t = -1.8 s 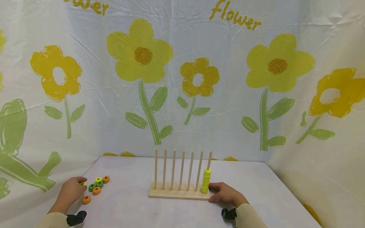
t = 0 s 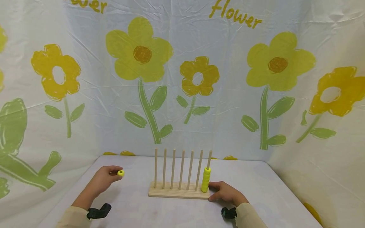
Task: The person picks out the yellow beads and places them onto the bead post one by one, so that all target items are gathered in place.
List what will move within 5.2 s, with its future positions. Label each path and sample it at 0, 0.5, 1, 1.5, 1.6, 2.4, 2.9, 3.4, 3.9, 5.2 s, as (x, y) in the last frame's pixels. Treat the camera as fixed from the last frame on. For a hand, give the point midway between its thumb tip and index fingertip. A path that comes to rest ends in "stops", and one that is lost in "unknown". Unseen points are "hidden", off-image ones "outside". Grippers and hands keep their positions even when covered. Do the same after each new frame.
yellow bead: (121, 173) (132, 174) (142, 174) (150, 171) (152, 170) (170, 162) (181, 158) (191, 153) (199, 148) (211, 148)
left hand: (122, 174) (134, 175) (142, 176) (151, 173) (152, 172) (171, 163) (182, 159) (192, 154) (200, 149) (213, 149)

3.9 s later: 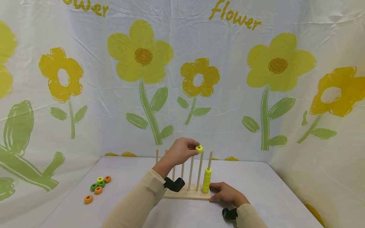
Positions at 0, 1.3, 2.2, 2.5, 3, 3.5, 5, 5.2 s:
yellow bead: (199, 149) (212, 149) (212, 154) (209, 167) stops
left hand: (201, 150) (213, 149) (213, 152) (213, 151) (209, 147) (196, 145) (146, 146) (140, 146)

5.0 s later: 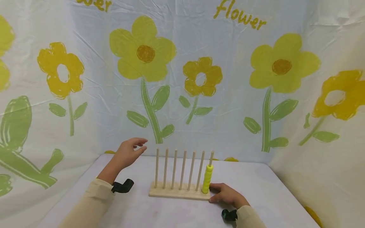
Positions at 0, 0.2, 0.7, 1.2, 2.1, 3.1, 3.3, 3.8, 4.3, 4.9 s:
left hand: (147, 145) (141, 146) (127, 149) (119, 157) (108, 168) (101, 176) stops

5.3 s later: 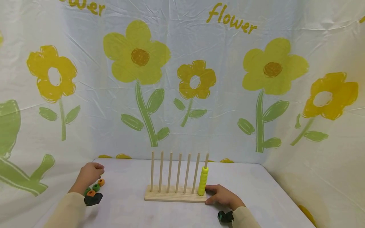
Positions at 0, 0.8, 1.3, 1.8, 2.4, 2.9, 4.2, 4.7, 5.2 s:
yellow bead: hidden (116, 163) (123, 159) (128, 158) (139, 158) (148, 160) (172, 155) (186, 154) (196, 151)
left hand: (102, 170) (117, 164) (124, 161) (130, 159) (140, 159) (148, 161) (173, 157) (187, 155) (197, 152)

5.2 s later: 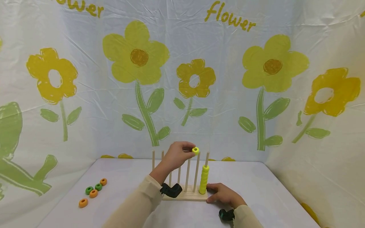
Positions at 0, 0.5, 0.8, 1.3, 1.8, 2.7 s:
yellow bead: (196, 150) (203, 150) (206, 150) (209, 150) (209, 152) (206, 163)
left hand: (197, 151) (204, 151) (208, 151) stops

